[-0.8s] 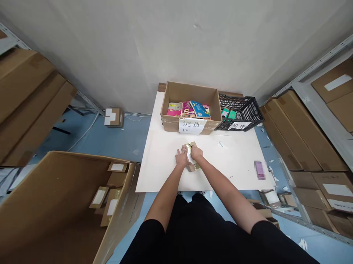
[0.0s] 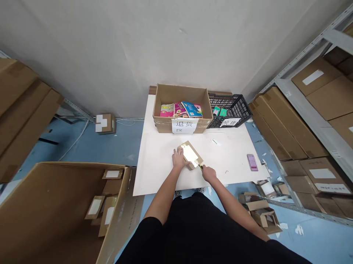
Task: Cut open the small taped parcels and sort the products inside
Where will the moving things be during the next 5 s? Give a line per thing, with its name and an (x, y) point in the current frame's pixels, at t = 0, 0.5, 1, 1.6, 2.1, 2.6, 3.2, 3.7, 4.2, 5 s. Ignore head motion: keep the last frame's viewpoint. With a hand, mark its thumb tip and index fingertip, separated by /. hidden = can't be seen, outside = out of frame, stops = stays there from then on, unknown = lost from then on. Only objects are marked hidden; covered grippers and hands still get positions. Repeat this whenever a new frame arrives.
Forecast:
small taped cardboard parcel: (190, 155) (192, 155) (194, 157) (196, 157) (192, 158) (190, 158) (191, 158) (191, 157) (194, 155) (206, 161)
yellow and black utility knife: (203, 169) (213, 172) (212, 166) (211, 172) (204, 152) (208, 159) (210, 165) (212, 170) (221, 161) (225, 158)
left hand: (192, 162)/(183, 148) (192, 159)/(195, 149) (197, 161)/(195, 152) (195, 156)/(194, 148) (185, 159)/(186, 154) (191, 161)/(188, 152) (192, 160)/(191, 152) (192, 160)/(191, 152) (195, 155)/(190, 150) (204, 157)/(200, 162)
right hand: (203, 170)/(203, 169) (211, 166)/(211, 168) (209, 157)/(209, 166) (209, 164)/(208, 169) (200, 148)/(203, 150) (200, 156)/(205, 156) (207, 157)/(208, 164) (208, 163)/(210, 171) (222, 162)/(222, 158) (208, 160)/(207, 155)

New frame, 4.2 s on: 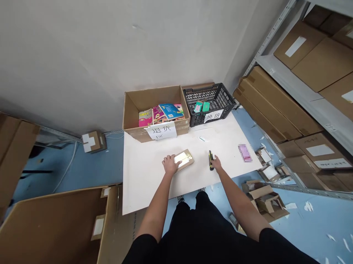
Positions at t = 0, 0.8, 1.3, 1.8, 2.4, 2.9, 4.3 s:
small taped cardboard parcel: (180, 161) (193, 164) (193, 163) (195, 163) (196, 164) (197, 162) (158, 167)
translucent protective wrap: hidden hidden (203, 165) (203, 165) (203, 165) (199, 164) (181, 166)
left hand: (180, 160)/(175, 156) (190, 161)/(187, 166) (187, 162)/(187, 167) (193, 165)/(192, 163) (202, 182)/(196, 170) (202, 179)/(197, 175) (154, 184)/(156, 183)
right hand: (211, 160)/(212, 155) (194, 163)/(194, 157) (200, 159)/(198, 150) (203, 161)/(196, 157) (198, 154)/(195, 146) (195, 165)/(191, 156) (187, 157)/(189, 146)

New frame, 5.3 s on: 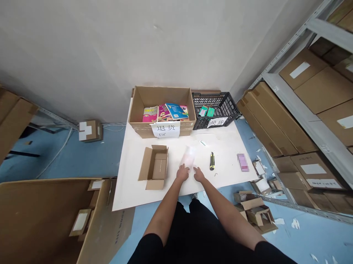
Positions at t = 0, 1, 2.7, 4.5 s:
translucent protective wrap: (188, 158) (196, 154) (197, 154) hidden
flat peach-pink product pack: (188, 160) (194, 155) (196, 157) (191, 164)
left hand: (186, 174)/(189, 170) (199, 167)/(198, 162) (196, 170)/(195, 164) (189, 170)/(188, 168)
right hand: (195, 176)/(192, 167) (208, 176)/(206, 167) unknown

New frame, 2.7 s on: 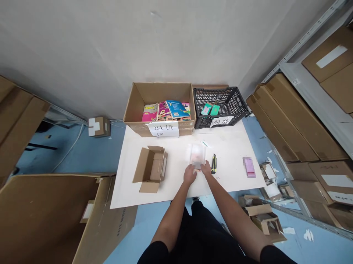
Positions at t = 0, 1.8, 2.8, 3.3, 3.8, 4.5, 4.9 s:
translucent protective wrap: (197, 156) hidden (191, 166) stops
flat peach-pink product pack: (197, 158) (192, 165) (195, 152) (207, 139) (199, 140) (195, 127) (182, 106)
left hand: (195, 173)/(195, 166) (188, 172)/(187, 170) (195, 165)/(191, 155) (214, 157)/(207, 144) (211, 162)/(203, 145) (199, 144)/(192, 127) (178, 114)/(169, 101)

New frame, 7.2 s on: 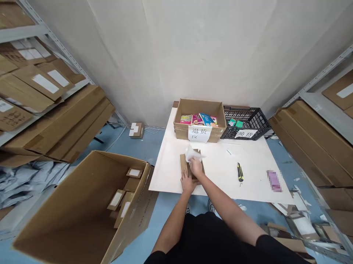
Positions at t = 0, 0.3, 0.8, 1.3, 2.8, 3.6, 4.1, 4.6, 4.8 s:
small taped cardboard parcel: (190, 167) (192, 166) (203, 161) (293, 189) outside hidden hidden hidden hidden
translucent protective wrap: (192, 155) (192, 166) (202, 163) (278, 186) hidden hidden hidden hidden hidden
left hand: (197, 182)/(190, 173) (193, 183)/(190, 176) (197, 176)/(198, 175) (263, 200)/(267, 194) (285, 219)/(288, 207) (118, 238)/(111, 225) outside/(57, 261) (76, 231)/(68, 229) (94, 226)/(89, 226)
right hand: (192, 166)/(189, 164) (195, 177)/(192, 173) (209, 178)/(205, 176) (280, 211)/(276, 205) (307, 225)/(308, 211) (138, 225)/(130, 212) (91, 234)/(79, 226) (92, 204)/(83, 200) (106, 200)/(100, 197)

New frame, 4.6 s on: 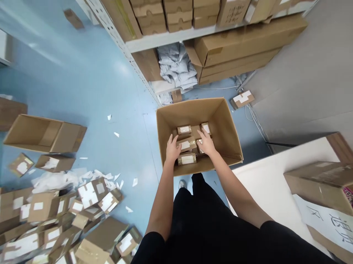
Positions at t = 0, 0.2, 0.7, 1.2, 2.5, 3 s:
small taped parcel with white labels: (187, 159) (187, 159) (187, 157) (187, 153) (286, 233) outside
left hand: (180, 144)/(178, 136) (180, 144)/(177, 139) (184, 159)/(177, 154) (183, 158)/(180, 152) (268, 207)/(278, 203) (297, 253)/(308, 249)
right hand: (198, 141)/(197, 131) (196, 140)/(195, 132) (195, 157)/(195, 150) (194, 154)/(194, 146) (287, 238)/(297, 230) (284, 257)/(293, 260)

